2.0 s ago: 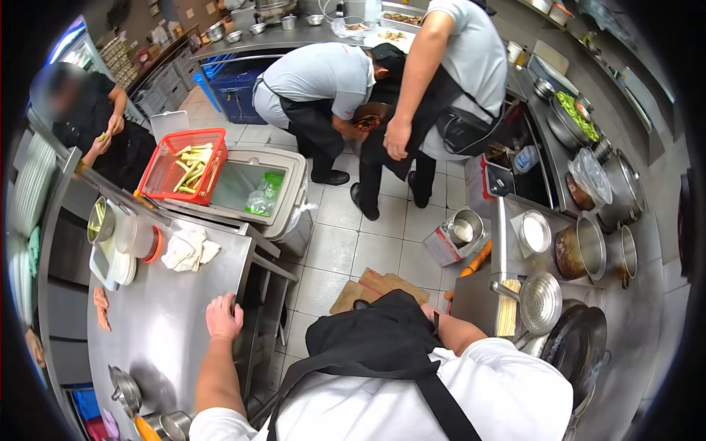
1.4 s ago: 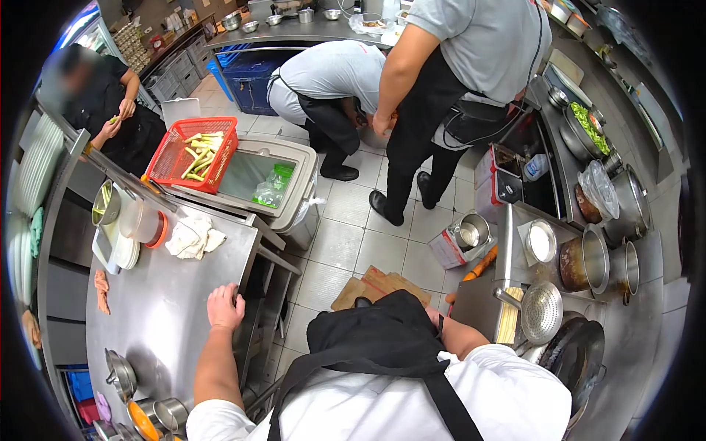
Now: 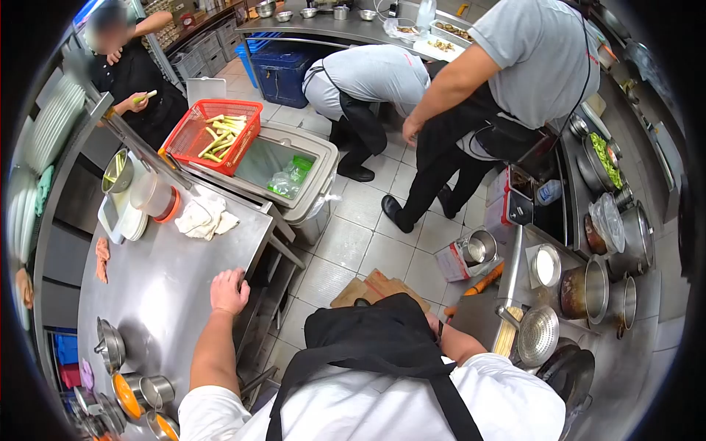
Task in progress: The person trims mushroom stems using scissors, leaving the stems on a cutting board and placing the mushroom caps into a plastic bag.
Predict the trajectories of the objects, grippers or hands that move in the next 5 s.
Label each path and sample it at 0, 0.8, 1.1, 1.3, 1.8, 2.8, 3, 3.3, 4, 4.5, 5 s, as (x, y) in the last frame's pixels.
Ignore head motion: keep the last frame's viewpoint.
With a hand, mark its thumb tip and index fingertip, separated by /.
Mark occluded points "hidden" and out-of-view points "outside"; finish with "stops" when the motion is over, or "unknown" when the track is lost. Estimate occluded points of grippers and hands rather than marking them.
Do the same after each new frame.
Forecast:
scissors with red and black handles: hidden hidden hidden hidden hidden hidden (421, 278) (434, 271) (476, 195) (472, 113) (469, 54)
left hand: (244, 283)/(241, 273) (245, 284)/(242, 274) (245, 284)/(242, 274) (245, 284)/(242, 273) (245, 284)/(242, 273) (244, 286)/(240, 277) (305, 282)/(304, 275) (415, 274)/(415, 273) (441, 126)/(444, 132) (447, 68)/(448, 79) (436, 52)/(439, 59)
right hand: (409, 325)/(408, 322) (407, 326)/(410, 323) (407, 328)/(409, 326) (406, 327)/(407, 324) (412, 330)/(416, 331) (413, 302)/(415, 299) (420, 303)/(422, 306) (434, 281)/(431, 284) (475, 198)/(475, 204) (469, 118)/(471, 121) (464, 59)/(465, 60)

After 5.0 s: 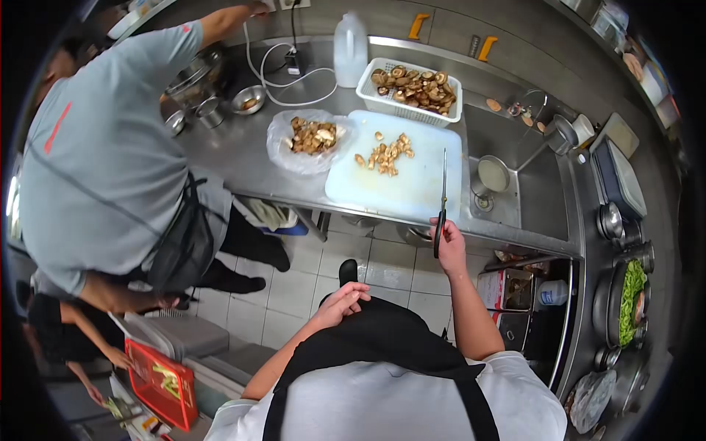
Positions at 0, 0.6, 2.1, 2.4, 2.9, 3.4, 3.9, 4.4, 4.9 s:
scissors with red and black handles: (442, 205) hidden (406, 145) (404, 136) (427, 136) (434, 133) (434, 132) (471, 117) (611, 133)
brown shiitake mushroom: hidden hidden hidden hidden (385, 68) (389, 76) (391, 83) (395, 73) (416, 98)
left hand: (356, 292)/(367, 290) (344, 214)/(342, 217) (363, 225)/(366, 227) (354, 214)/(359, 214) (387, 132)/(388, 136) (385, 98)/(383, 95) (393, 93)/(390, 88) (391, 82)/(391, 68) (415, 105)/(412, 89)
right hand: (430, 232)/(432, 229) (377, 167)/(371, 163) (405, 150)/(409, 148) (405, 156)/(409, 151) (418, 149)/(420, 147) (424, 147)/(423, 146) (422, 147)/(424, 143) (445, 138)/(451, 122) (577, 139)/(568, 146)

